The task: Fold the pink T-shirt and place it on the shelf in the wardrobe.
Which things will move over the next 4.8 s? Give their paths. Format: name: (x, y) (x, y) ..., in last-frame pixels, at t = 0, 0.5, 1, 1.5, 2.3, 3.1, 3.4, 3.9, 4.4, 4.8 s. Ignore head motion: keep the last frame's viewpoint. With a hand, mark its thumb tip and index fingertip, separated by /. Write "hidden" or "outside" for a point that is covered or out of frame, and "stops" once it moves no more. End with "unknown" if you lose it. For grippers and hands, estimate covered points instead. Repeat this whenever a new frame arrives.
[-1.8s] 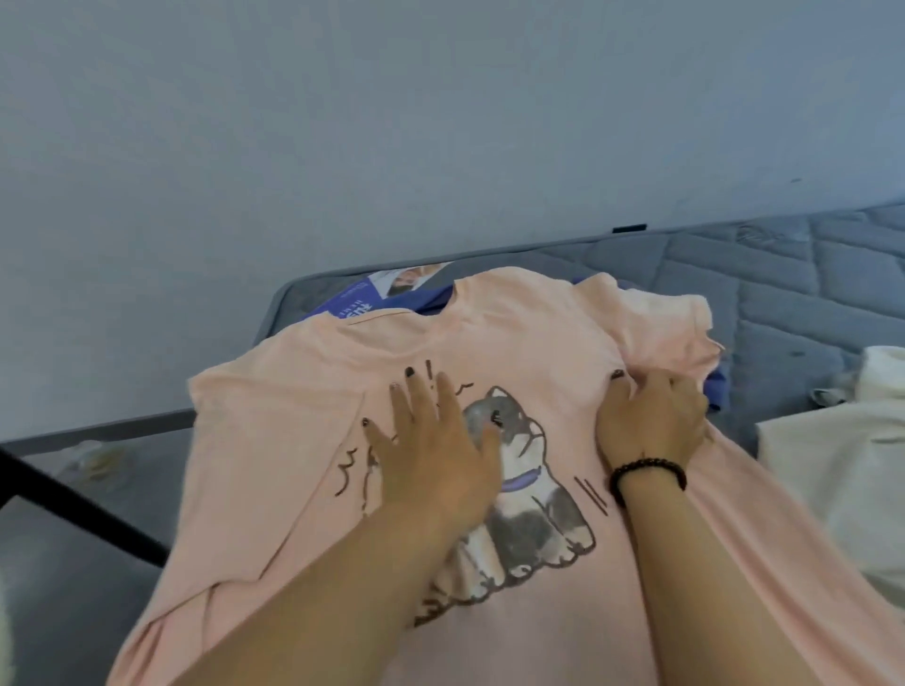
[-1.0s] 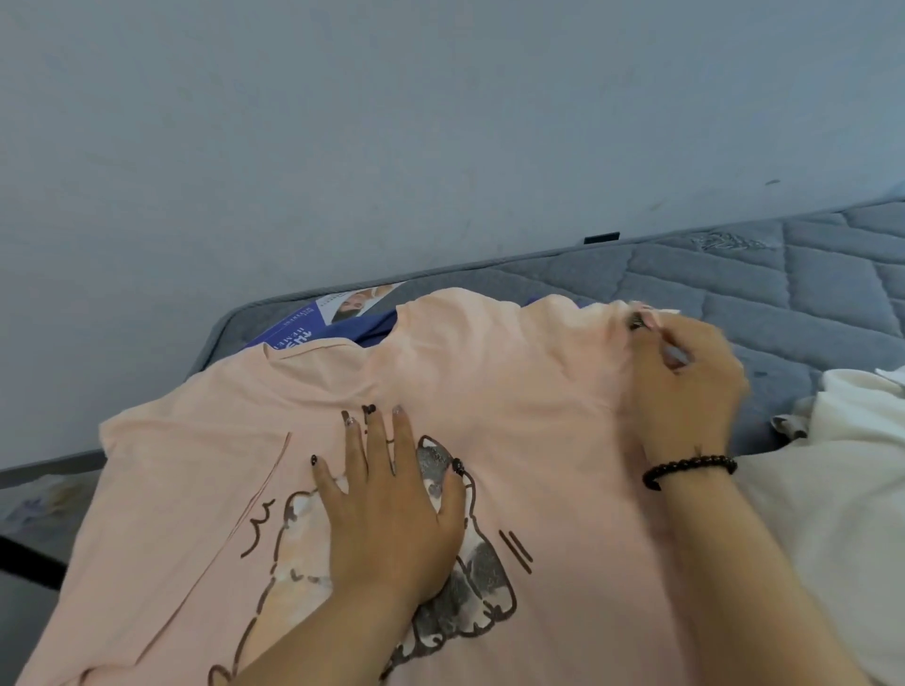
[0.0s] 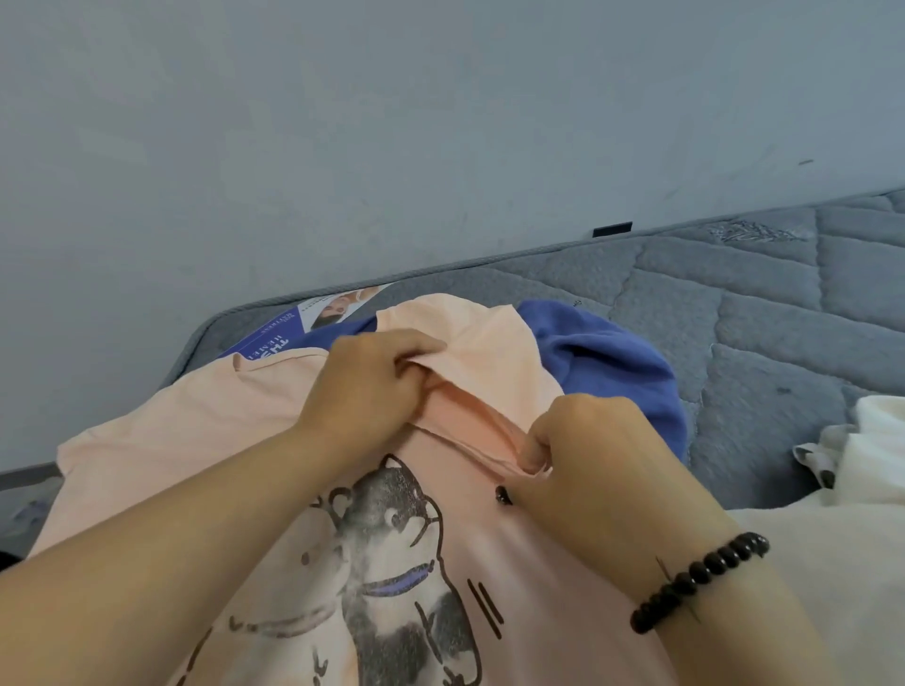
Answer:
pink T-shirt: (396, 566) (378, 575) (362, 565) (345, 575) (374, 573) (351, 549) (327, 595) outside hidden hidden
left hand: (423, 358)/(450, 343) (388, 360)/(404, 354) (362, 413)/(375, 389) (209, 403)/(215, 404) (230, 411)/(220, 394) (190, 391)/(178, 395) (175, 453)/(166, 440) outside unknown
right hand: (492, 455)/(516, 454) (504, 475)/(471, 466) (425, 556)/(438, 528) (450, 439)/(448, 406) (435, 324)/(421, 300) (408, 346)/(422, 346) (399, 356)/(423, 364) outside unknown

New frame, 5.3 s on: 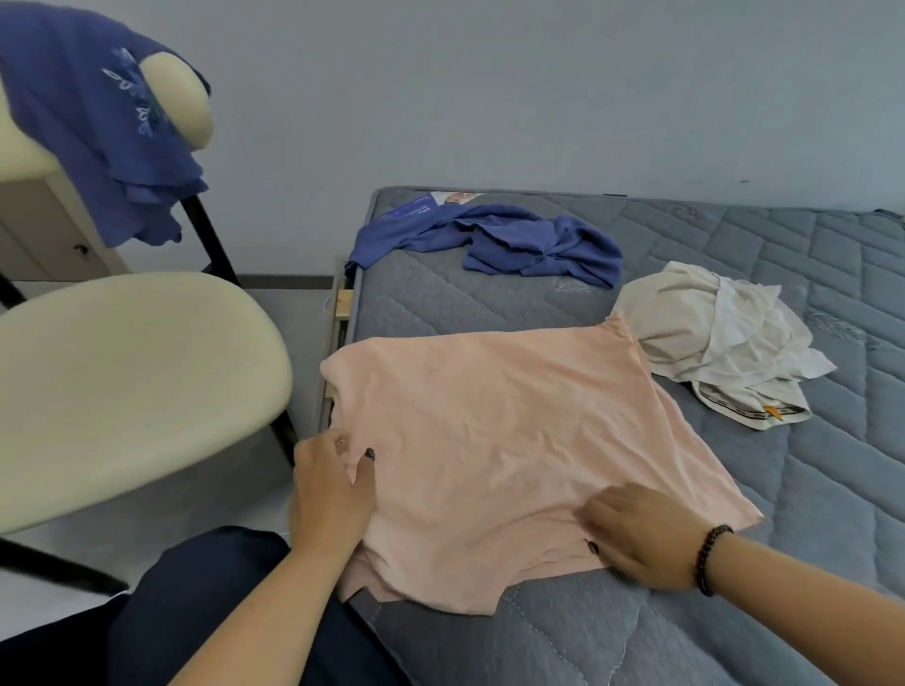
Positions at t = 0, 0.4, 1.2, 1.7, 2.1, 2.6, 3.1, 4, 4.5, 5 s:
pink T-shirt: (509, 446) (484, 464) (504, 419) (503, 458) (504, 439) (512, 442) (496, 446) (478, 459) (498, 454) (557, 474)
left hand: (367, 449)/(349, 433) (354, 448)/(346, 463) (374, 468)/(346, 480) (425, 460)/(402, 406) (529, 583)/(529, 520) (520, 583)/(532, 572) (510, 560)/(531, 556) (728, 545)/(704, 489) (728, 535)/(748, 525) (800, 528)/(813, 496)
right hand: (587, 541)/(587, 528) (419, 378)/(422, 376) (334, 342)/(341, 351) (475, 408)/(463, 390) (606, 561)/(601, 498) (660, 562)/(650, 565) (604, 332)/(618, 319) (611, 338)/(617, 325) (639, 325)/(650, 320) (741, 312)/(754, 309)

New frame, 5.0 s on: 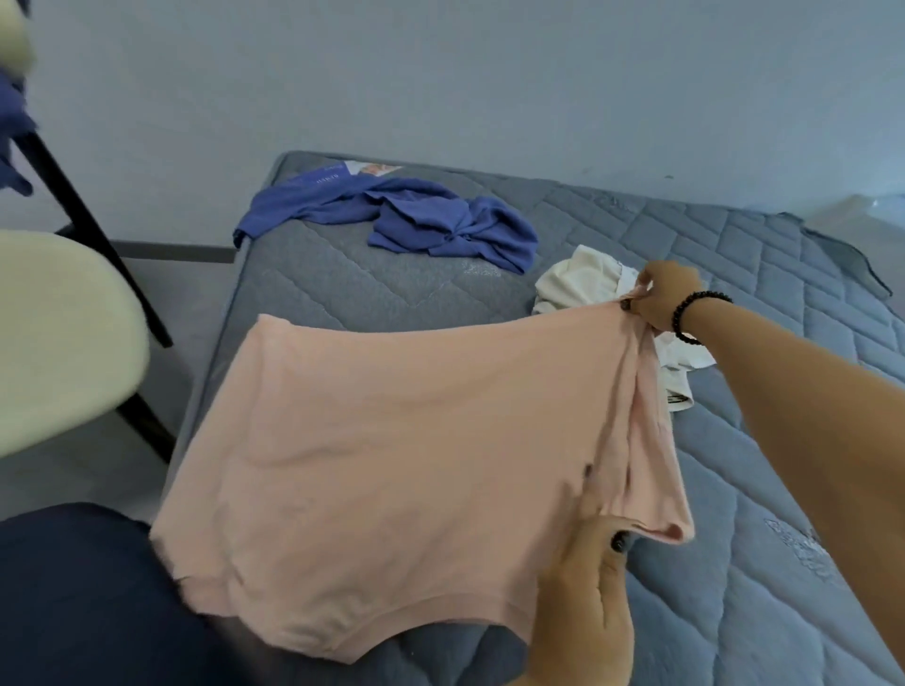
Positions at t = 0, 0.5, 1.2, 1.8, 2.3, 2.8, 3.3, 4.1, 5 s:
pink T-shirt: (424, 467) (301, 475) (285, 486) (300, 450) (288, 487) (278, 488) (288, 476) (293, 497) (253, 565)
left hand: (626, 526)/(645, 491) (216, 554)/(247, 534) (138, 543)/(123, 556) (149, 534)/(157, 539) (148, 563)/(144, 580) (298, 596)/(305, 529) (364, 584)/(362, 513) (260, 516)/(220, 457) (83, 670)/(124, 596)
right hand: (627, 300)/(641, 298) (398, 225)/(394, 243) (233, 333)/(246, 299) (198, 518)/(232, 458) (384, 559)/(424, 510) (422, 452)/(430, 450) (429, 362)/(424, 370) (363, 487)/(402, 468) outside/(360, 667)

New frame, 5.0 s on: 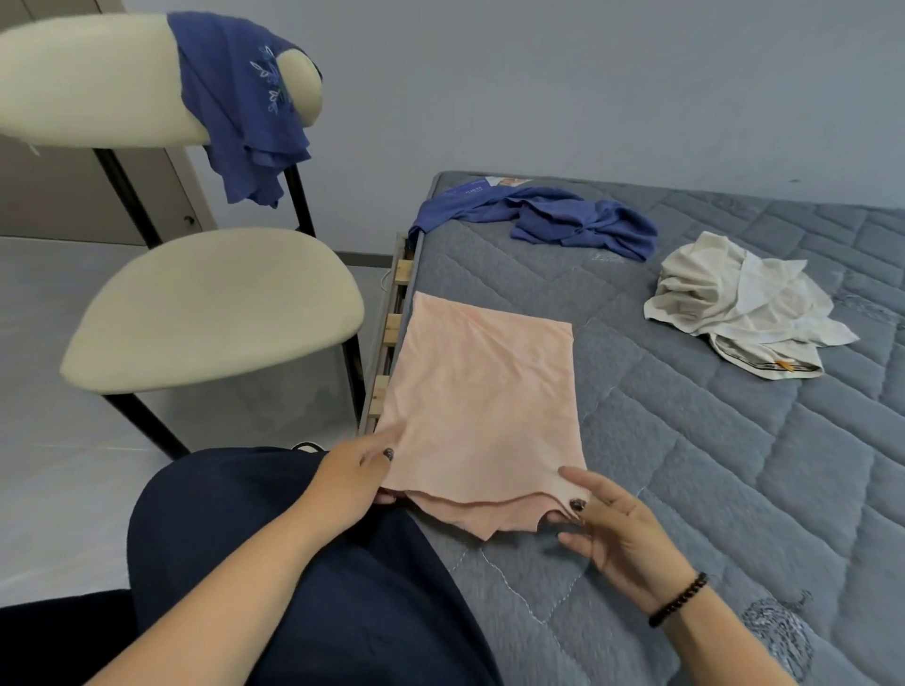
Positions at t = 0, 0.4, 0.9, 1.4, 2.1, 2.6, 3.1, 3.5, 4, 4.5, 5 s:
pink T-shirt: (488, 403) (494, 390) (498, 334) (493, 342) (487, 358) (482, 349) (491, 349) (495, 351) (498, 351) (499, 357) (462, 329)
left hand: (389, 453)/(410, 415) (383, 441)/(414, 429) (429, 281)/(411, 274) (406, 317)/(409, 324) (454, 318)/(453, 313) (435, 287)/(432, 287) (470, 332)/(457, 305) (448, 345)/(421, 332) (413, 360)/(405, 376) (460, 325)/(442, 340) (387, 295)/(385, 302)
right hand: (568, 521)/(552, 484) (580, 458)/(584, 457) (576, 300)/(582, 326) (583, 349)/(578, 360) (500, 321)/(506, 326) (511, 312)/(531, 316) (501, 357)/(519, 340) (544, 358)/(580, 348) (569, 369)/(574, 381) (549, 339)/(549, 350) (525, 296)/(520, 296)

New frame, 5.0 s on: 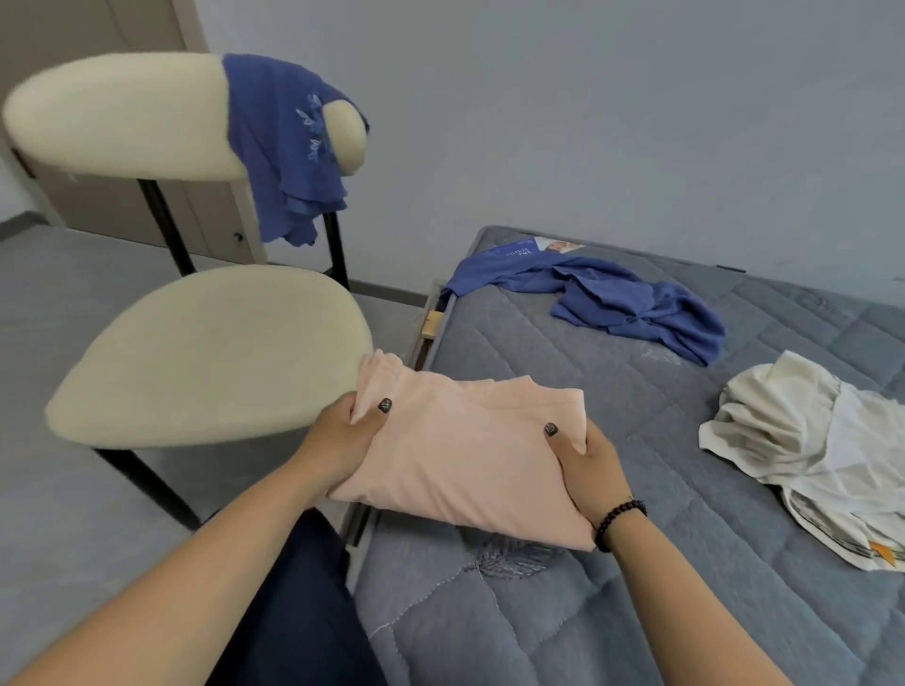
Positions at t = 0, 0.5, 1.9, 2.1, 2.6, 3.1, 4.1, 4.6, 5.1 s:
pink T-shirt: (467, 453) (201, 391) hidden hidden hidden hidden hidden hidden hidden
left hand: (385, 397)/(385, 400) (97, 363)/(108, 373) unknown
right hand: (550, 423)/(544, 424) (304, 330)/(297, 332) unknown

